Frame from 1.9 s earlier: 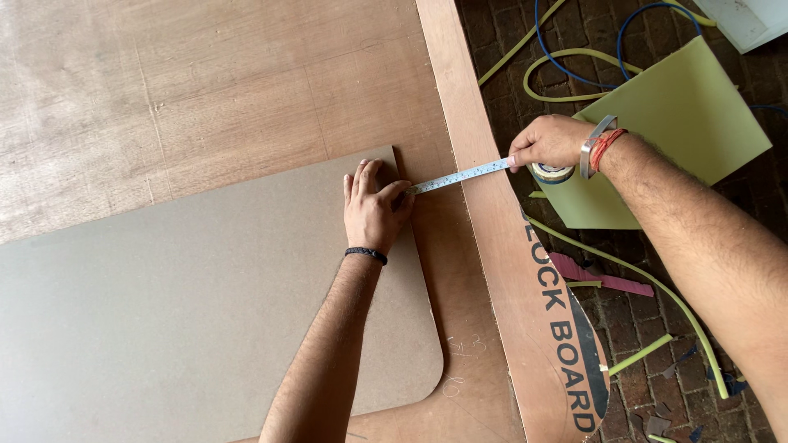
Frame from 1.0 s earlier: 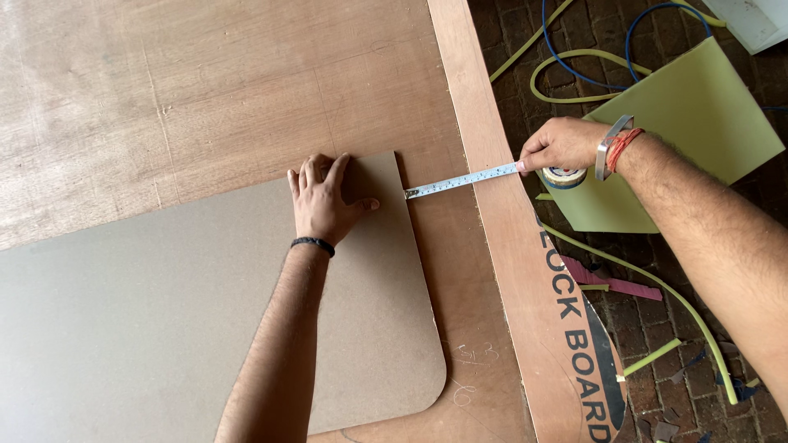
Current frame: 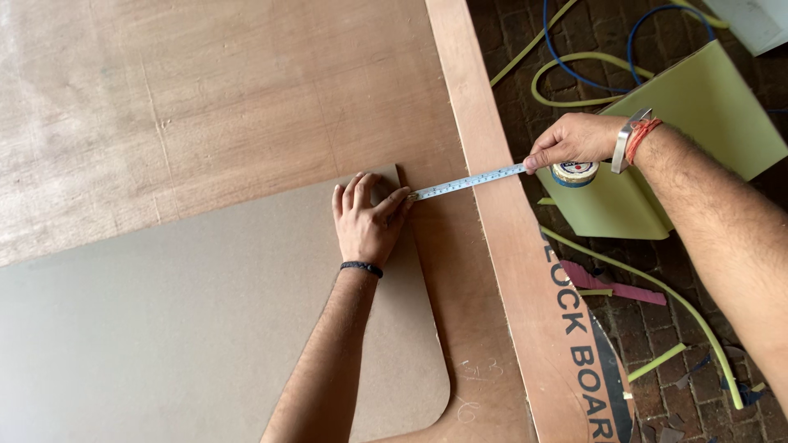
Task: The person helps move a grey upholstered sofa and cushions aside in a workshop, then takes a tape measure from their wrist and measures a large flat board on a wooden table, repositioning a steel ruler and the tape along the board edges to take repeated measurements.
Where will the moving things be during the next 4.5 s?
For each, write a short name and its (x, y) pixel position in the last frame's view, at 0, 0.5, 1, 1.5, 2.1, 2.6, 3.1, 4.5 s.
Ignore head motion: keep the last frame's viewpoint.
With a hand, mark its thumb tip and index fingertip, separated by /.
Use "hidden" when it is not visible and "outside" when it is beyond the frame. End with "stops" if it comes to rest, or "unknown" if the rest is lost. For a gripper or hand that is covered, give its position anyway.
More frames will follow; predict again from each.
blue tape measure: (502, 172) (489, 144) (492, 142) (490, 143) (490, 146) (491, 139) (390, 170) outside
long grey board with rounded corners: (209, 332) (215, 311) stops
left hand: (409, 201)/(404, 190) (398, 178)/(380, 156) (396, 176)/(389, 162) (403, 184)/(393, 166) (400, 178)/(393, 167) (397, 169)/(390, 157) (367, 247)/(373, 229) outside
right hand: (526, 168)/(532, 172) (516, 137)/(525, 147) (515, 138)/(524, 147) (514, 138)/(524, 148) (515, 141)/(525, 151) (516, 132)/(527, 143) (420, 192)/(416, 201) outside

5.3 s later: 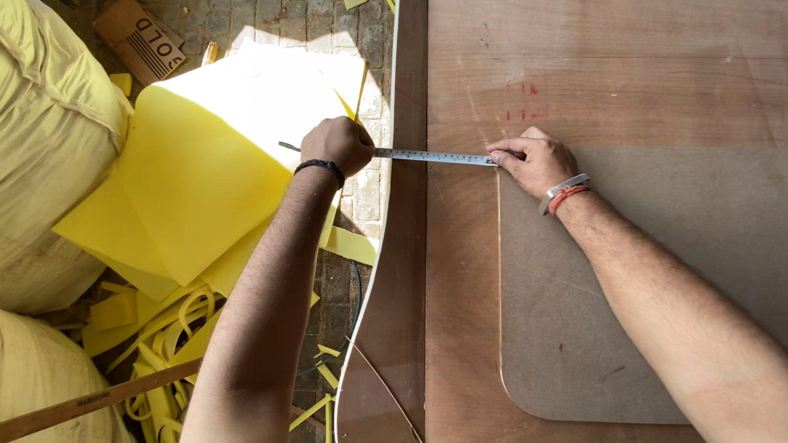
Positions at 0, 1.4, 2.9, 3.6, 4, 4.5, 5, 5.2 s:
blue tape measure: (416, 155) (418, 163) (557, 403) outside outside outside stops
long grey board with rounded corners: (653, 283) (653, 283) (653, 283) (653, 283) (653, 283) (542, 308) stops
left hand: (365, 147)/(369, 151) (378, 157)/(382, 161) (568, 426)/(567, 426) (544, 389)/(540, 378) (548, 402)/(538, 392) (545, 404)/(531, 390) stops
right hand: (493, 157)/(493, 151) (492, 162)/(495, 159) outside outside outside outside outside outside

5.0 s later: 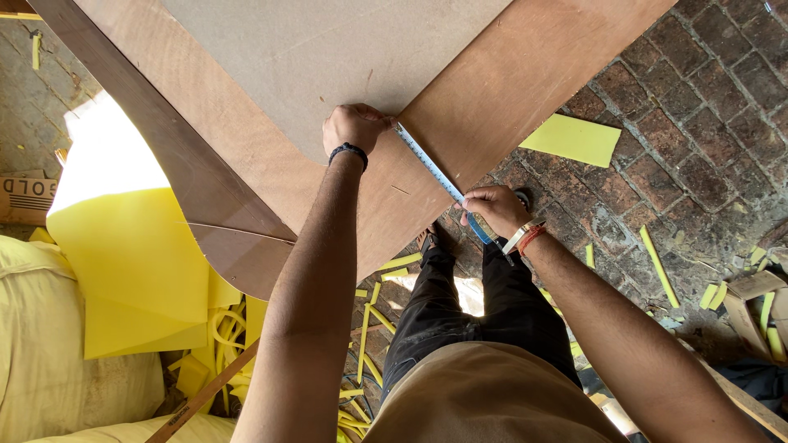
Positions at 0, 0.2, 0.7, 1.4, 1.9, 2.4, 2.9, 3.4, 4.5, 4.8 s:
blue tape measure: (449, 186) (449, 186) (450, 189) (448, 190) (445, 190) (448, 191) (447, 209) stops
long grey board with rounded corners: (335, 55) (335, 56) (336, 50) (335, 51) (333, 46) (350, 34) (325, 67) (327, 56) (325, 52) (334, 50)
left hand: (395, 124)/(382, 125) (396, 125)/(382, 125) (396, 126)/(382, 127) (395, 128)/(381, 128) (390, 129)/(378, 130) (303, 80)/(300, 70) (268, 43)/outside (256, 28)/outside stops
right hand: (467, 202)/(459, 208) (468, 203)/(461, 209) (467, 203)/(461, 213) (466, 205)/(462, 218) (463, 206)/(458, 215) (468, 210)/(461, 216) (468, 228)/(463, 238) (466, 229)/(462, 241) (463, 229)/(462, 243) (464, 229)/(459, 237)

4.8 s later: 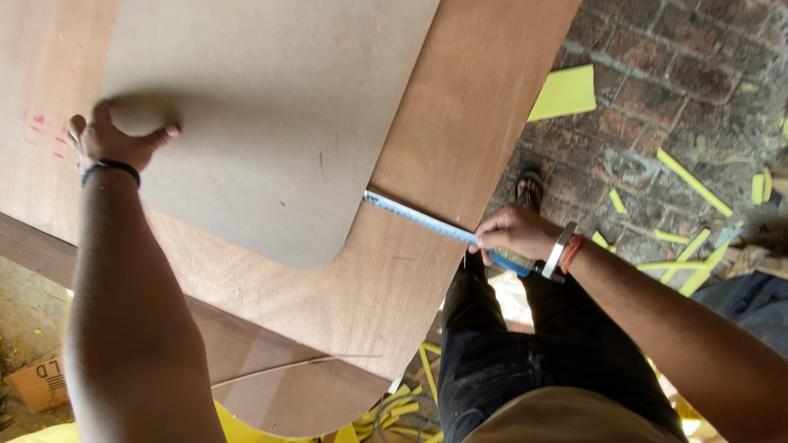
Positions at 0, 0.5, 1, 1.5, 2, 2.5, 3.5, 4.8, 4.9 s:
blue tape measure: (449, 230) (607, 11) outside outside outside outside outside outside outside
long grey board with rounded corners: (271, 117) (281, 13) (281, 13) (281, 13) (281, 13) outside stops
left hand: (183, 134)/(106, 92) (426, 59)/(409, 10) outside outside outside outside outside outside outside
right hand: (481, 242)/(480, 251) (645, 41)/(627, 52) outside outside outside outside outside outside outside

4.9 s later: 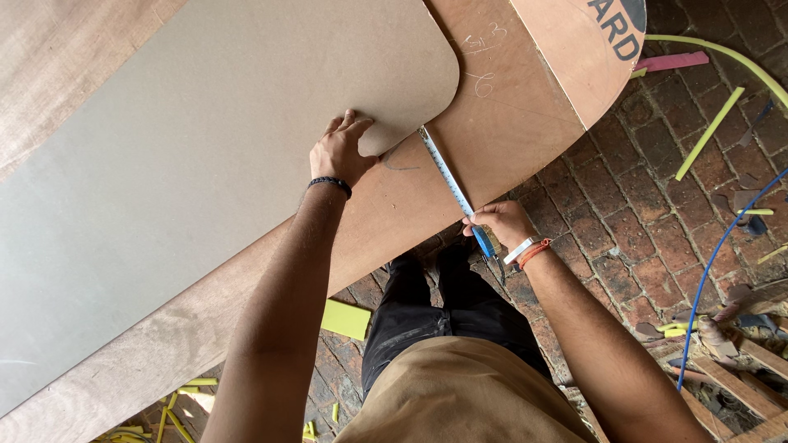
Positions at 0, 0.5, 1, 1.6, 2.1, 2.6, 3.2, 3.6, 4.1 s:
blue tape measure: (458, 193) (457, 192) (456, 191) (463, 99) outside outside outside outside (161, 210)
left hand: (376, 164)/(370, 121) (376, 162)/(369, 120) (373, 159)/(366, 119) (360, 91)/(357, 71) outside outside outside outside (189, 219)/(212, 206)
right hand: (473, 216)/(468, 221) (471, 215)/(466, 220) (469, 215)/(464, 219) (500, 104)/(498, 114) outside outside outside outside (199, 213)/(205, 218)

